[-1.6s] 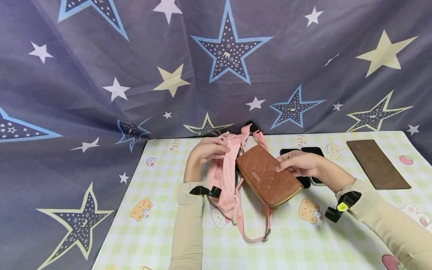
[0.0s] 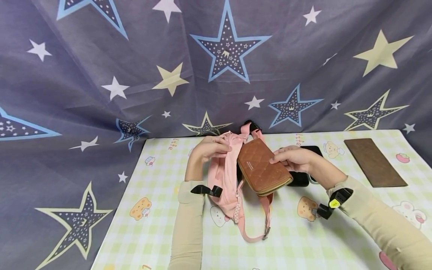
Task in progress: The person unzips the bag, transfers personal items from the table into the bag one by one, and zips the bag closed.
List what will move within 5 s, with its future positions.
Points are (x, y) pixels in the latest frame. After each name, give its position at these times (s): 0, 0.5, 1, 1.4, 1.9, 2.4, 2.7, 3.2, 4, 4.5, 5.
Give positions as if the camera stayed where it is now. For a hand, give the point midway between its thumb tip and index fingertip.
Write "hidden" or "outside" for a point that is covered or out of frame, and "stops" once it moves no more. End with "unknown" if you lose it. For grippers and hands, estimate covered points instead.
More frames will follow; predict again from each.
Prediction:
quilted tan zip wallet: (263, 167) (257, 167) (254, 161) (252, 165) (255, 172) (252, 172) (252, 170) (252, 170) (250, 171) (249, 170) (247, 168)
right hand: (263, 161) (256, 162) (255, 157) (251, 160) (254, 161) (250, 163) (250, 159) (250, 156) (251, 166) (253, 166) (246, 159)

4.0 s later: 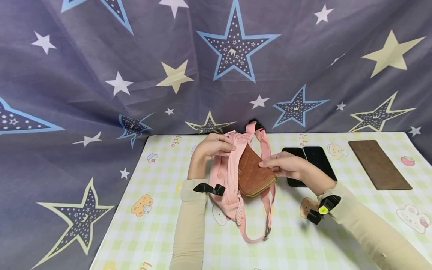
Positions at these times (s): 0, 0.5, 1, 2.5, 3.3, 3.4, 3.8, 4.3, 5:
pink waist bag: (229, 175) (228, 175) (230, 174) (229, 175) (230, 174) (230, 174) (232, 176) (238, 175) (237, 177)
left hand: (229, 146) (228, 148) (234, 148) (230, 147) (235, 148) (235, 148) (238, 150) (234, 146) (229, 148)
right hand: (254, 166) (257, 166) (250, 159) (251, 162) (247, 162) (246, 164) (245, 164) (247, 168) (247, 170)

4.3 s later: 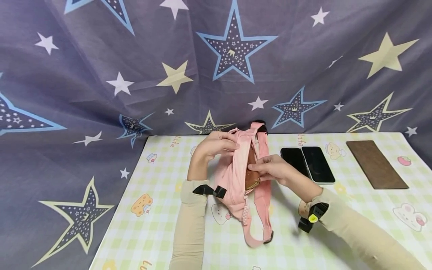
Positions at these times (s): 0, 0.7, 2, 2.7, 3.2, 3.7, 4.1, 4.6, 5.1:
pink waist bag: (237, 174) (236, 176) (230, 177) (231, 174) (231, 175) (231, 173) (233, 174) (246, 180) (244, 181)
quilted tan zip wallet: (251, 172) (250, 169) (245, 174) (241, 179) (242, 182) (240, 185) (244, 181) (259, 172) (257, 177)
left hand: (233, 145) (228, 147) (229, 148) (236, 151) (233, 147) (239, 151) (236, 147) (235, 152) (239, 153)
right hand: (246, 167) (246, 169) (240, 173) (237, 169) (239, 175) (233, 175) (240, 174) (253, 176) (251, 175)

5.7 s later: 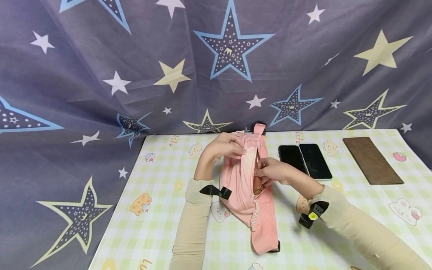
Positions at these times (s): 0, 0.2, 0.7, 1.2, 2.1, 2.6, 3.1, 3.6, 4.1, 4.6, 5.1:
pink waist bag: (244, 178) (244, 178) (240, 179) (238, 177) (232, 173) (232, 174) (233, 174) (234, 175) (233, 175) (234, 174) (237, 173)
quilted tan zip wallet: (257, 180) (257, 180) (254, 181) (250, 181) (244, 181) (243, 181) (244, 182) (246, 184) (244, 180) (245, 173) (249, 174)
left hand: (239, 150) (240, 150) (238, 150) (234, 148) (234, 146) (232, 146) (234, 147) (236, 151) (234, 148) (233, 142) (236, 141)
right hand: (249, 172) (249, 172) (246, 174) (245, 173) (240, 170) (240, 173) (240, 174) (241, 179) (240, 179) (242, 173) (259, 150)

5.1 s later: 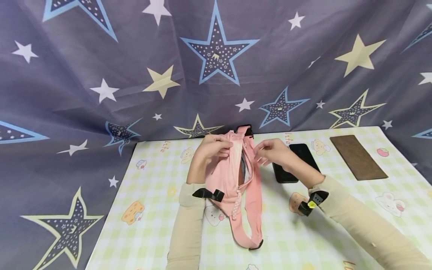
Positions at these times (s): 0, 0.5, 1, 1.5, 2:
right hand: (250, 152) (295, 125) (327, 129) (340, 140) (340, 146)

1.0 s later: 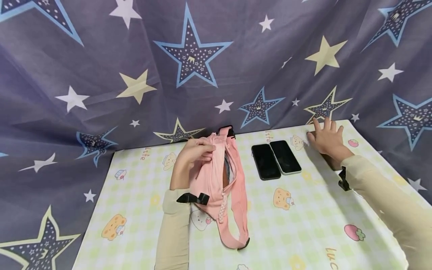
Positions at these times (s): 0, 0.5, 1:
flat dark brown wallet: (333, 159) (330, 151) (329, 150)
right hand: (303, 125) (316, 135) (316, 141)

